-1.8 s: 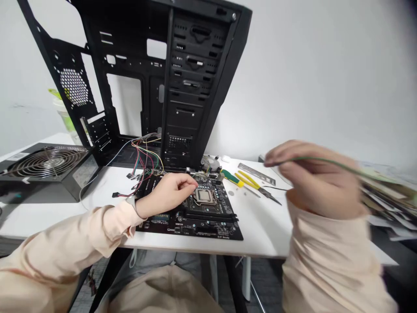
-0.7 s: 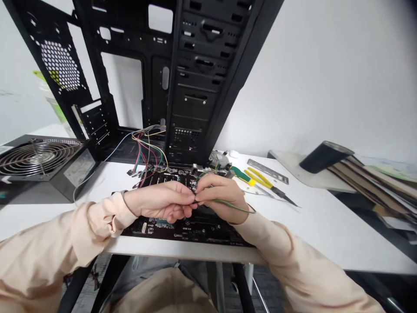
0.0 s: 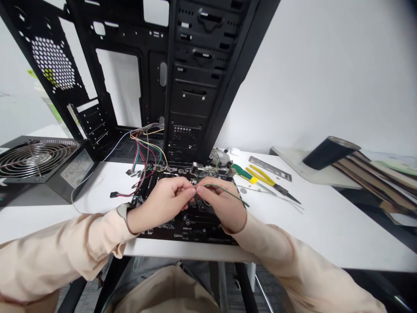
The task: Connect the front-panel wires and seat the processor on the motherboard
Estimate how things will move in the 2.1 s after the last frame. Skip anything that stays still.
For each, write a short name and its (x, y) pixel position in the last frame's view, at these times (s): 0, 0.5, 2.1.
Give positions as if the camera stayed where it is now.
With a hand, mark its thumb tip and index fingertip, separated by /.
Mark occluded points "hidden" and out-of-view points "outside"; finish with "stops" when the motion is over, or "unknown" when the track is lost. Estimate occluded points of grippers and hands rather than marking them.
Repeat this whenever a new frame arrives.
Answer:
thin green and yellow wire: (229, 192) (226, 201) (226, 235)
left hand: (196, 190)/(192, 200) (188, 177)/(189, 189) (191, 179)/(194, 193)
right hand: (195, 189)/(195, 192) (189, 205)/(187, 209) (182, 234)/(187, 241)

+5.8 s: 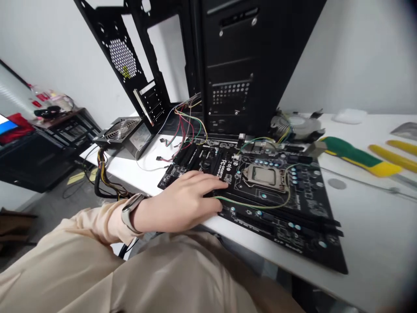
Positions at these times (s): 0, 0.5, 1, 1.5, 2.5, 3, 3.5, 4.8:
thin green and yellow wire: (277, 206) (267, 193) (254, 172) (280, 172) (284, 169) (280, 169) (277, 174) (254, 175)
left hand: (219, 211)/(217, 209) (219, 211)/(220, 207) (215, 206)/(217, 207) (214, 204)/(217, 209) (214, 202)/(216, 204) (214, 208)/(217, 205) (216, 205)/(215, 205) (211, 217)/(207, 214)

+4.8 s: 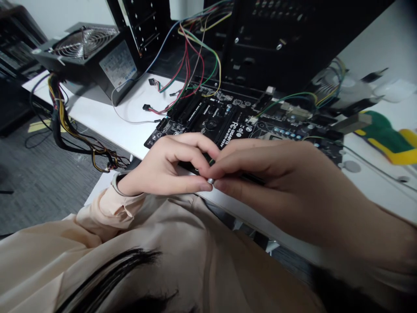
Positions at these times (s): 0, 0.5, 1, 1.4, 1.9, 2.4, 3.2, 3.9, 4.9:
thin green and yellow wire: (313, 137) (316, 137) (313, 139) (291, 152) (285, 150) (285, 152) (292, 164) (288, 167) (296, 168)
left hand: (214, 190)/(209, 186) (211, 189)/(207, 187) (214, 194)/(207, 189) (203, 160)/(205, 166) (181, 165)/(216, 151) (185, 165)/(222, 151) (190, 164)/(226, 144) (188, 163)/(220, 146) (205, 164)/(221, 141)
right hand: (213, 176)/(208, 193) (213, 174)/(209, 188) (215, 181)/(219, 198) (224, 175)/(224, 191) (220, 174)/(217, 187) (218, 175)/(219, 185) (213, 177)/(227, 193) (209, 191)/(215, 200) (209, 192)/(212, 195)

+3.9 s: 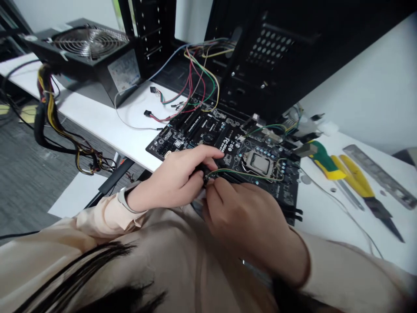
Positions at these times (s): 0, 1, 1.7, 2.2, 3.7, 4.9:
thin green and yellow wire: (270, 179) (275, 180) (289, 180) (289, 180) (289, 180) hidden
left hand: (192, 171)/(223, 159) (207, 173)/(221, 154) (213, 182)/(225, 160) (210, 183)/(228, 165) (213, 184)/(229, 172) (214, 192)/(221, 189)
right hand: (209, 197)/(213, 205) (212, 198)/(211, 201) (311, 223)/(361, 213) (290, 220)/(339, 204) (293, 223)/(318, 209) unknown

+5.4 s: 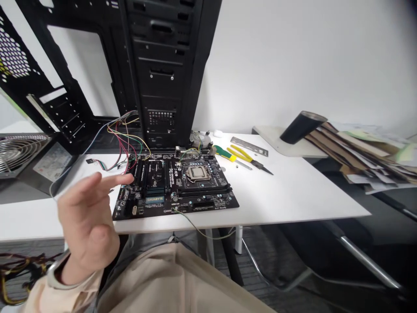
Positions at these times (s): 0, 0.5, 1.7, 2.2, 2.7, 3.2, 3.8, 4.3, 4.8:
silver coin cell battery: (223, 169) (223, 169) hidden hidden (161, 172) (161, 175) stops
left hand: (107, 229)/(102, 181) (139, 151)/(148, 134) (149, 166)/(155, 153) (151, 166)/(158, 160) (154, 170)/(157, 168) (157, 175)/(160, 171) (157, 175)/(158, 173) stops

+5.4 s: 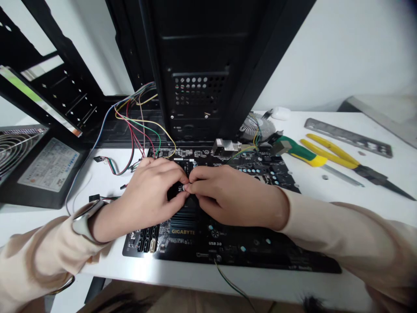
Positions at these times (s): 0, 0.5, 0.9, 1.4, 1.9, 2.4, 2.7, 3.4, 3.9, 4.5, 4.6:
left hand: (186, 188)/(185, 186) (186, 189)/(184, 187) (184, 190)/(184, 188) (186, 190)/(187, 185) (187, 190)/(188, 187) (183, 186)/(185, 187) (176, 208)/(185, 179) (168, 212)/(185, 158) (172, 216)/(189, 165) (167, 207)/(178, 177) (167, 206)/(178, 178)
right hand: (197, 194)/(189, 197) (198, 201)/(196, 200) (197, 197)/(192, 196) (206, 183)/(193, 188) (207, 180)/(194, 186) (203, 196)/(190, 190) (201, 219)/(189, 198) (200, 216)/(196, 195) (199, 218)/(196, 198) stops

